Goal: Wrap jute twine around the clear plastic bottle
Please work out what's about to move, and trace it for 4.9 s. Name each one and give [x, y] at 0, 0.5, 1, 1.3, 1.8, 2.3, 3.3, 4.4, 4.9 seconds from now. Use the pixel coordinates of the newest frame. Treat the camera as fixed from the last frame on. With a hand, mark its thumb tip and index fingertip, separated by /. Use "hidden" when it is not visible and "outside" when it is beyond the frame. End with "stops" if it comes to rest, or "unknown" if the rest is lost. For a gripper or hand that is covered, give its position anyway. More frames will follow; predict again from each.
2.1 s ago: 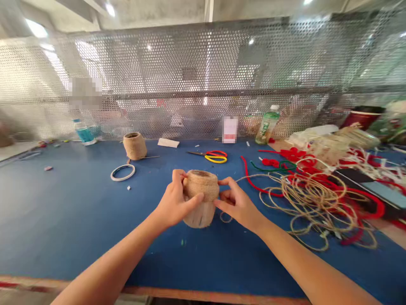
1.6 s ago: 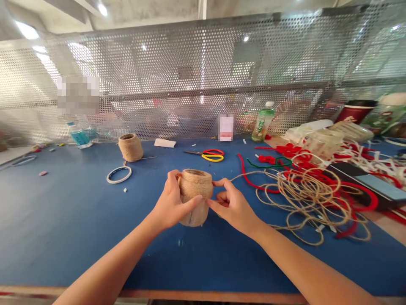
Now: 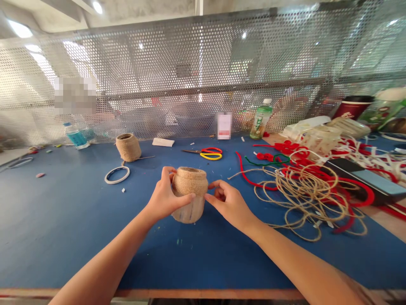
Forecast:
left hand: [194, 194]/[178, 174] [195, 197]/[181, 176] [200, 198]/[186, 177] [202, 198]/[185, 179] [195, 190]/[179, 177] [195, 193]/[179, 178] [197, 194]/[184, 172] [197, 193]/[176, 165] [202, 197]/[175, 166]
right hand: [205, 194]/[207, 192] [207, 194]/[210, 188] [203, 197]/[212, 192] [203, 198]/[211, 193] [206, 193]/[212, 193] [208, 193]/[212, 199] [205, 197]/[207, 192] [209, 189]/[211, 188] [208, 193]/[212, 192]

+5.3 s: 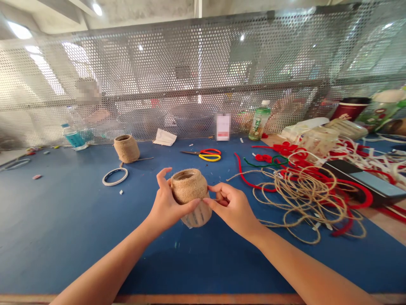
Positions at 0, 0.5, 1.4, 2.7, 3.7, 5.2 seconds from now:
right hand: [205, 197]/[208, 196] [208, 197]/[211, 200] [203, 200]/[204, 186] [205, 197]/[210, 201] [205, 198]/[203, 183] [208, 197]/[211, 203]

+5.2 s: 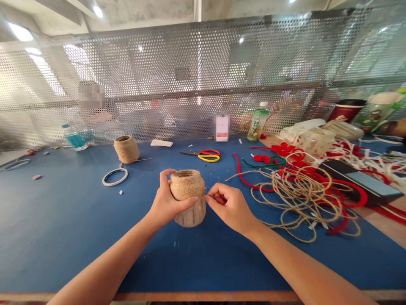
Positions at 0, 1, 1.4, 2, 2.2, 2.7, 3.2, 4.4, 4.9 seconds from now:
left hand: [196, 198]/[177, 174] [195, 201]/[178, 174] [196, 205]/[182, 176] [194, 197]/[185, 180] [193, 198]/[182, 174] [200, 199]/[176, 170] stops
right hand: [207, 197]/[210, 203] [203, 198]/[203, 182] [205, 202]/[204, 182] [205, 198]/[208, 187] [205, 198]/[209, 188] [202, 204]/[207, 195] [205, 202]/[206, 190] [204, 199]/[209, 202] [203, 202]/[210, 203]

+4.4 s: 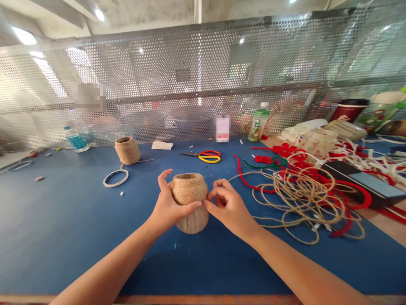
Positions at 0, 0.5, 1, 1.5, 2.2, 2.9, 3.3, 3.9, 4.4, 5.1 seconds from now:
left hand: [200, 202]/[174, 172] [200, 203]/[177, 174] [197, 200]/[175, 174] [197, 200]/[176, 174] [195, 199]/[176, 174] [190, 201]/[174, 167] [200, 205]/[174, 167] [196, 198]/[173, 169] stops
right hand: [204, 201]/[209, 204] [204, 204]/[210, 205] [210, 200]/[215, 204] [209, 199]/[213, 205] [204, 198]/[203, 184] [202, 204]/[206, 186] [201, 204]/[206, 185] [205, 202]/[207, 193] [207, 197]/[208, 202] [207, 197]/[210, 200]

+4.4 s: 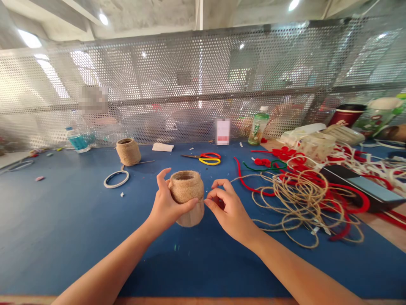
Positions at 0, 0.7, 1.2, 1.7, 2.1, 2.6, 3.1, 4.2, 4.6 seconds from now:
left hand: [196, 199]/[172, 171] [197, 200]/[174, 172] [197, 202]/[176, 173] [202, 210]/[176, 174] [198, 204]/[174, 173] [200, 203]/[179, 175] [202, 204]/[178, 176] [197, 202]/[180, 177] [198, 202]/[180, 178]
right hand: [207, 199]/[208, 204] [207, 198]/[210, 202] [207, 200]/[209, 201] [205, 202]/[202, 184] [203, 203]/[204, 187] [205, 202]/[208, 188] [205, 204]/[207, 190] [211, 205]/[217, 211] [212, 201]/[216, 206]

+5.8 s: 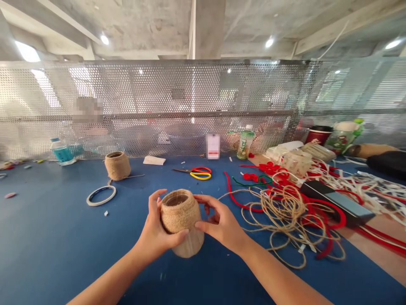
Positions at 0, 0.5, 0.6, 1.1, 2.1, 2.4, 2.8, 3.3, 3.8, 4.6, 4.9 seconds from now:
left hand: [185, 229]/[167, 193] [186, 227]/[168, 192] [186, 225]/[167, 193] [182, 217]/[167, 191] [184, 214]/[163, 192] [184, 217]/[165, 195] [185, 222]/[168, 195] [184, 220]/[165, 195] [182, 213]/[168, 195] [178, 215]/[170, 200] [177, 214]/[167, 200]
right hand: [195, 224]/[192, 198] [196, 225]/[194, 201] [196, 225]/[194, 202] [195, 220]/[198, 205] [199, 218]/[202, 222] [199, 215]/[200, 219] [200, 215]/[201, 220] [199, 216]/[199, 222] [197, 214]/[203, 221] [197, 212]/[208, 219] [196, 214]/[207, 221]

